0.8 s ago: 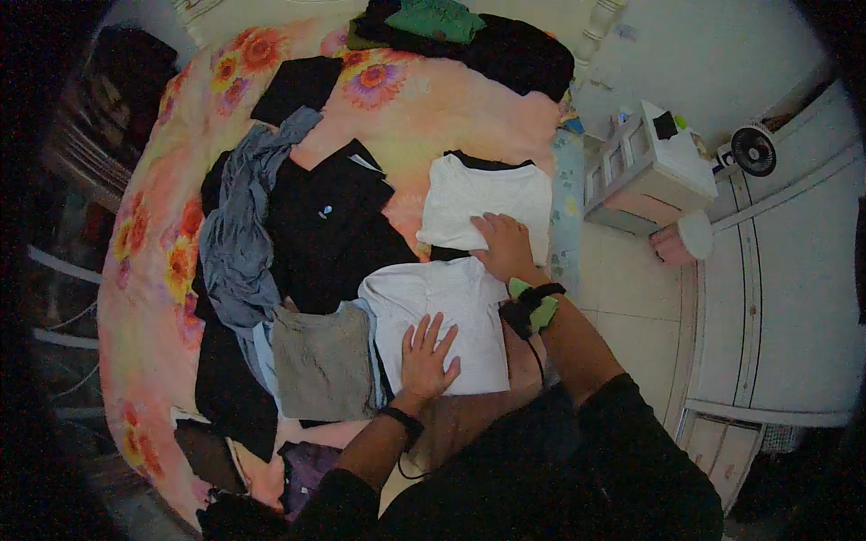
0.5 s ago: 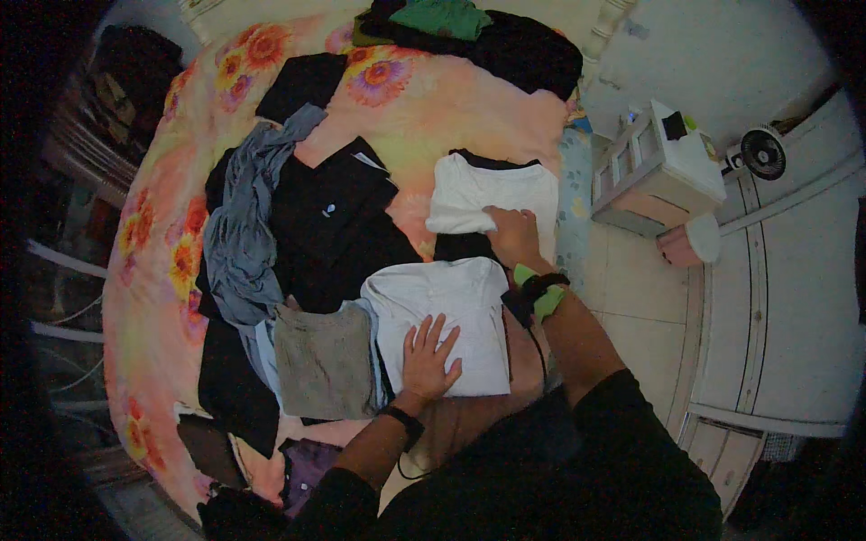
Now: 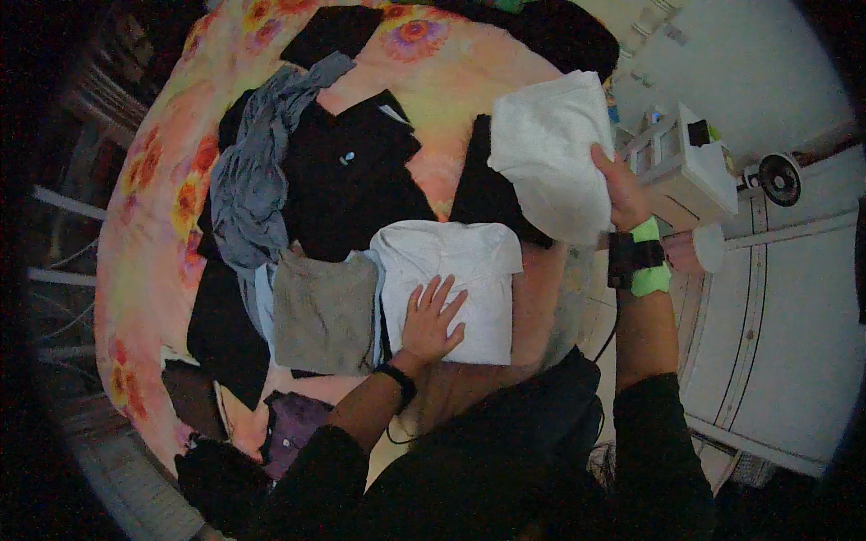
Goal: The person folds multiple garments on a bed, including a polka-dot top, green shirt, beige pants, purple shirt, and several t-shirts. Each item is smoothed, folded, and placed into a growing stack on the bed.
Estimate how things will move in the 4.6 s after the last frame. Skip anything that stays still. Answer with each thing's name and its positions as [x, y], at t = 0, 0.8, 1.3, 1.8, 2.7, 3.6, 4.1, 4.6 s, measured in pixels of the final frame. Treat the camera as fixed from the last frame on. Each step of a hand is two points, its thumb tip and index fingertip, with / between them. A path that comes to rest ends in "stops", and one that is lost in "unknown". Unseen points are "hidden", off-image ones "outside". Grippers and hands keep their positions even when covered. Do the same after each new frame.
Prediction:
folded white t-shirt: [553, 156] [445, 306] [458, 293] stops
folded plain black t-shirt: [487, 192] [487, 192] [487, 192] [487, 192] [590, 186] [379, 356] [387, 382] [390, 373]
left hand: [460, 325]/[464, 293] [436, 390]/[446, 377] [470, 314]/[468, 277] [465, 316]/[467, 280] [467, 307]/[469, 274] [334, 299]/[387, 270] [330, 312]/[383, 285] [332, 312]/[384, 286]
right hand: [594, 144]/[578, 138] [439, 355]/[422, 336] [531, 241]/[527, 213] [515, 216]/[496, 190] [624, 186]/[599, 166] [493, 348]/[523, 282] [480, 342]/[484, 297] [510, 320]/[486, 294]

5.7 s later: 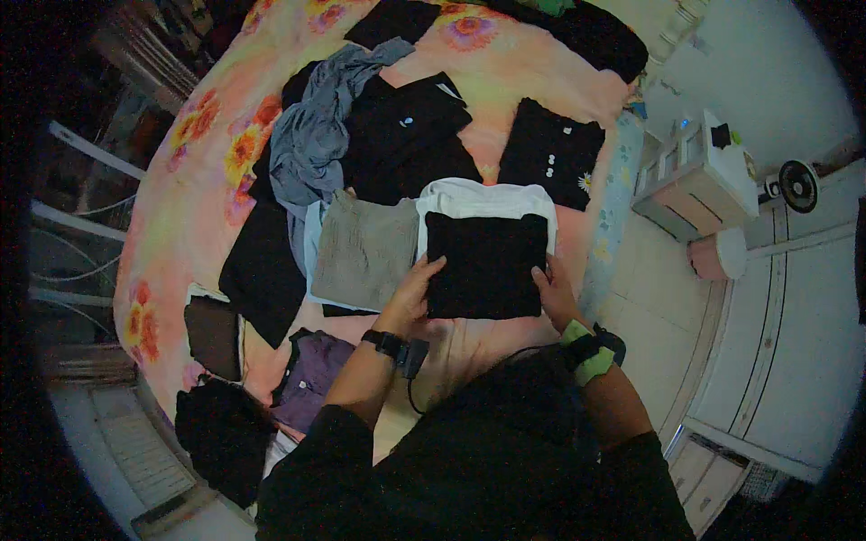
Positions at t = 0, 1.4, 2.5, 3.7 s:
folded plain black t-shirt: [486, 266] [456, 258] [206, 287] [214, 328]
left hand: [446, 258]/[446, 248] [384, 242]/[416, 230] [183, 316]/[186, 295] [198, 328]/[174, 343]
right hand: [536, 270]/[540, 255] [568, 286]/[557, 280] [623, 356]/[635, 316] [538, 417]/[538, 389]

